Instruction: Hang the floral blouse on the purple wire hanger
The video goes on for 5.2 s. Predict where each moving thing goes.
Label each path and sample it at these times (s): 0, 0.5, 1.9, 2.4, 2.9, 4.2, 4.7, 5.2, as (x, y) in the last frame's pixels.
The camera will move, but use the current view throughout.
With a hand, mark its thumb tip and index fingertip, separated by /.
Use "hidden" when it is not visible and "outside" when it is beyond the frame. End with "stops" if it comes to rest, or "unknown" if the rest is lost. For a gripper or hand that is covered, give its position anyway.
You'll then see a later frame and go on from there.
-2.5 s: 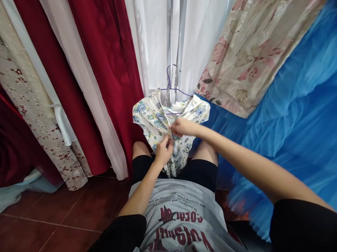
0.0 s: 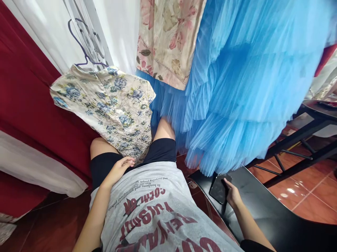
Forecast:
white blouse with blue floral print: (112, 109) (112, 109) (112, 109) (112, 109) (112, 106) (114, 129) (107, 117) (124, 124)
left hand: (133, 160)/(135, 160) (133, 160)/(134, 160) (133, 160)/(134, 160) (132, 157)/(132, 157) (108, 128)/(107, 123) (93, 75)/(101, 74) (28, 93)/(18, 85) (87, 132)/(87, 128)
right hand: (223, 180)/(222, 181) (227, 179)/(224, 180) (227, 178)/(224, 178) (226, 173)/(226, 179) unknown

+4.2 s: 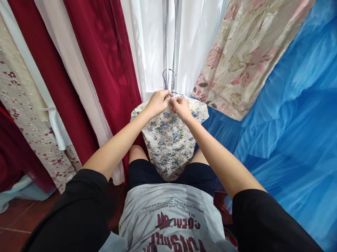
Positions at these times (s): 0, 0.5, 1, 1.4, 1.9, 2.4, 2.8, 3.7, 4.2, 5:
white blouse with blue floral print: (170, 139) (165, 128) (176, 137) (171, 154) (183, 157) (182, 137) (169, 138) (167, 137) (155, 150) (169, 127)
purple wire hanger: (167, 87) (167, 87) (167, 87) (167, 87) (167, 87) (167, 87) (167, 87) (165, 98) (132, 97) (179, 83)
left hand: (169, 99)/(174, 98) (129, 104)/(126, 99) (147, 135)/(147, 132) (173, 127)/(177, 126) (179, 149)/(172, 156) (164, 136)/(157, 140) (138, 127)/(136, 130) (147, 93)/(145, 100) (143, 86)/(143, 102) (136, 106)/(146, 107)
right hand: (169, 97)/(172, 105) (168, 122)/(172, 125) (184, 142)/(189, 146) (179, 156)/(178, 152) (193, 129)/(195, 131) (192, 98)/(196, 97) (181, 104)/(182, 103) (196, 105)/(195, 109) (167, 119)/(167, 113) (195, 107)/(202, 94)

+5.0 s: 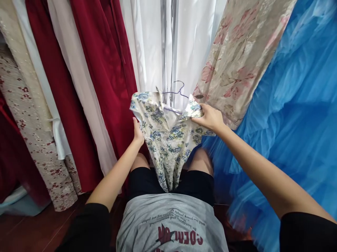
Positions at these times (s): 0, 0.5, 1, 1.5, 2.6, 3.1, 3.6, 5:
white blouse with blue floral print: (167, 137) (169, 145) (173, 144) (173, 142) (172, 140) (182, 145) (177, 162) (165, 146)
purple wire hanger: (174, 99) (171, 112) stops
left hand: (136, 117)/(146, 117) (159, 146)/(156, 143) (164, 155)/(154, 148) (176, 165)/(178, 159) (145, 104)/(146, 105) (161, 133)/(160, 135) (186, 132)/(186, 134) (147, 113)/(150, 112)
right hand: (191, 118)/(197, 105) (189, 130)/(192, 115) (172, 155)/(171, 156) (181, 128)/(174, 124) (180, 127)/(183, 122) (189, 146)/(193, 138) (185, 142)/(174, 150) (185, 126)/(187, 129)

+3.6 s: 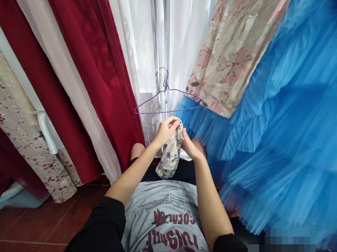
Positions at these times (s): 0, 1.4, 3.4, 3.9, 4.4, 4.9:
white blouse with blue floral print: (171, 150) (160, 136) hidden hidden (160, 139) (161, 137)
purple wire hanger: (168, 99) (168, 99) hidden hidden (159, 101) (159, 101)
left hand: (180, 121)/(180, 122) (140, 102)/(143, 102) unknown
right hand: (179, 131)/(168, 139) (180, 115)/(182, 119) (177, 201)/(154, 140) (172, 172)/(157, 159) (164, 146)/(169, 151) (165, 145)/(162, 151)

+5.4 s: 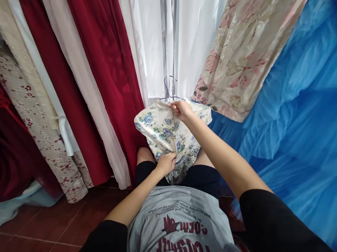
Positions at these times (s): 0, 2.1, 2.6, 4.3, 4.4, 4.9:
white blouse with blue floral print: (173, 137) (190, 144) (172, 140) (172, 133) (176, 130) (174, 140)
purple wire hanger: (169, 97) (169, 97) (169, 97) (186, 97) (193, 97) (174, 103)
left hand: (174, 160)/(176, 160) (176, 152)/(169, 153) (149, 126)/(143, 131) unknown

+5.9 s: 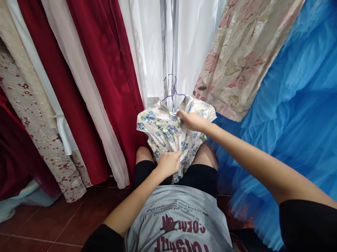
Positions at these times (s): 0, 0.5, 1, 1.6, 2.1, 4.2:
white blouse with blue floral print: (175, 135) (176, 137) (174, 137) (176, 135) (178, 142) (172, 139)
left hand: (178, 159)/(181, 158) (175, 113)/(177, 109) (164, 95)/(165, 99) (159, 94)/(160, 97) unknown
right hand: (183, 120)/(176, 115) (179, 105)/(182, 100) (175, 116)/(177, 116) (174, 116)/(176, 121) (189, 131)/(188, 137) (196, 109)/(197, 113)

